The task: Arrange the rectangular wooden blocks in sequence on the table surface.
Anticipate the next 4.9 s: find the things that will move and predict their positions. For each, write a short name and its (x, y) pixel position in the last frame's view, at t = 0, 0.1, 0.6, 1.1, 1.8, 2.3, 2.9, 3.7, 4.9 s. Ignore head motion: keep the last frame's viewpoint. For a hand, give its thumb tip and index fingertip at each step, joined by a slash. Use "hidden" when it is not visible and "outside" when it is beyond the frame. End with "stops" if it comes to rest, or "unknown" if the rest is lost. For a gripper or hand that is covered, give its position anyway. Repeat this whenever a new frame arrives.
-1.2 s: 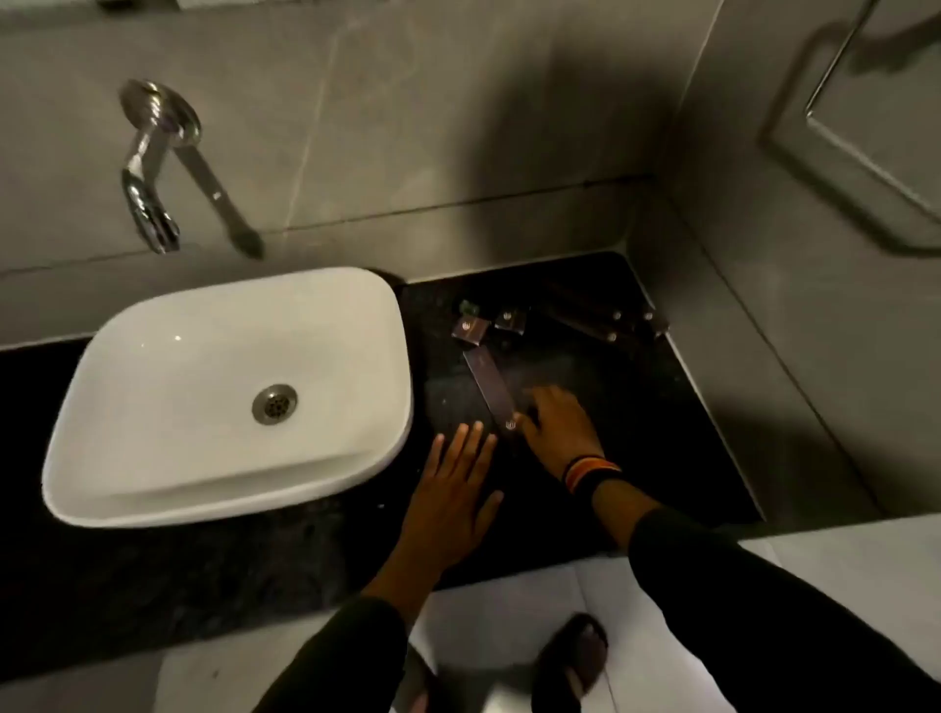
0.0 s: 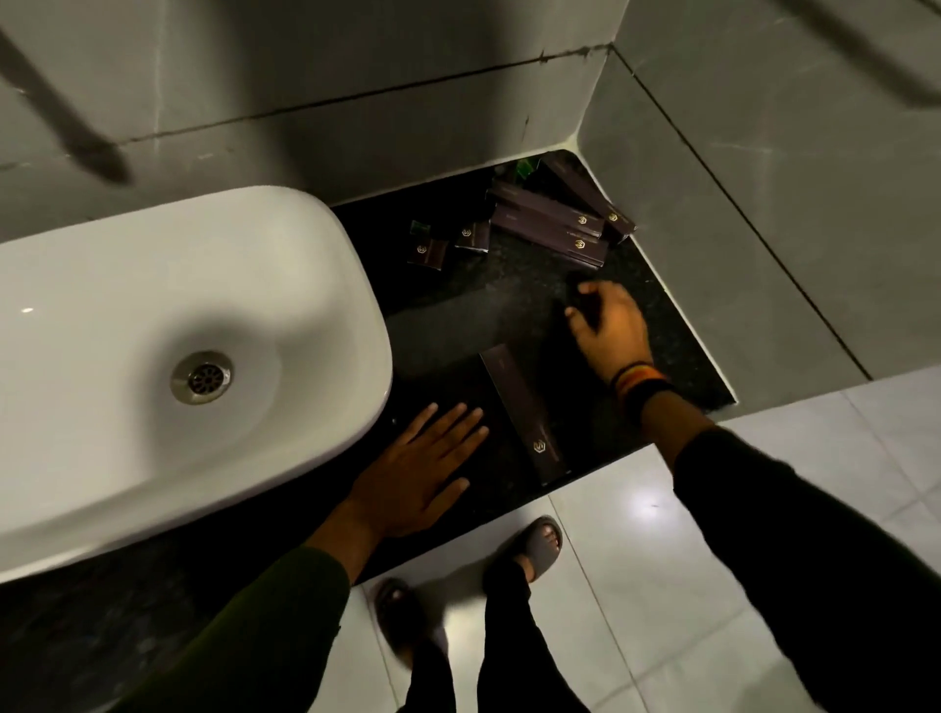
long brown rectangular box: (548, 235) (548, 235) (537, 225) (561, 325) (564, 398) stops
long brown rectangular box: (548, 207) (548, 207) (548, 207) (548, 207) (548, 207) (543, 210) (595, 365) (601, 379) (601, 379)
long brown rectangular box: (591, 197) (591, 197) (591, 197) (591, 197) (591, 197) (591, 197) (591, 197) (587, 181) (624, 339)
right hand: (571, 314)/(583, 295) (569, 274)/(572, 248) (548, 259)/(563, 225) (563, 362)/(586, 334) (597, 286)/(607, 275) (565, 233)/(574, 209) (606, 414)/(621, 391) (600, 222)/(610, 199) (635, 386)/(659, 359)

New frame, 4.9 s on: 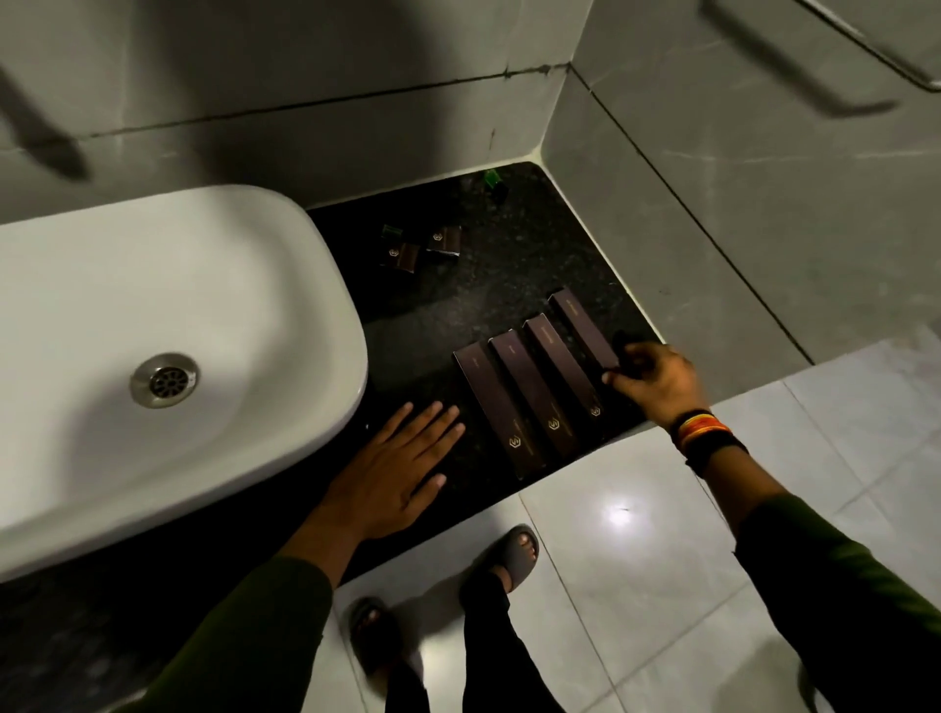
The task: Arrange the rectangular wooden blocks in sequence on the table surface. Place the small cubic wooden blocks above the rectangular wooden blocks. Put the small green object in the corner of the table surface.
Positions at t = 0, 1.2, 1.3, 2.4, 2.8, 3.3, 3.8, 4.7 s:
long brown rectangular box: (593, 337) (574, 309) stops
small square brown box: (445, 241) (444, 311) (443, 317) stops
small square brown box: (400, 256) (400, 256) (400, 256) (495, 284) (491, 304) stops
small dark bottle: (391, 234) (391, 234) (391, 234) (391, 234) (391, 234) (430, 232) (469, 230) (524, 303)
right hand: (605, 381)/(626, 356) (431, 324)/(449, 299) (427, 329)/(450, 306) (476, 297)/(497, 276) (473, 295)/(495, 279) (409, 227)/(395, 197) (456, 240)/(468, 229) (516, 209)/(516, 192)

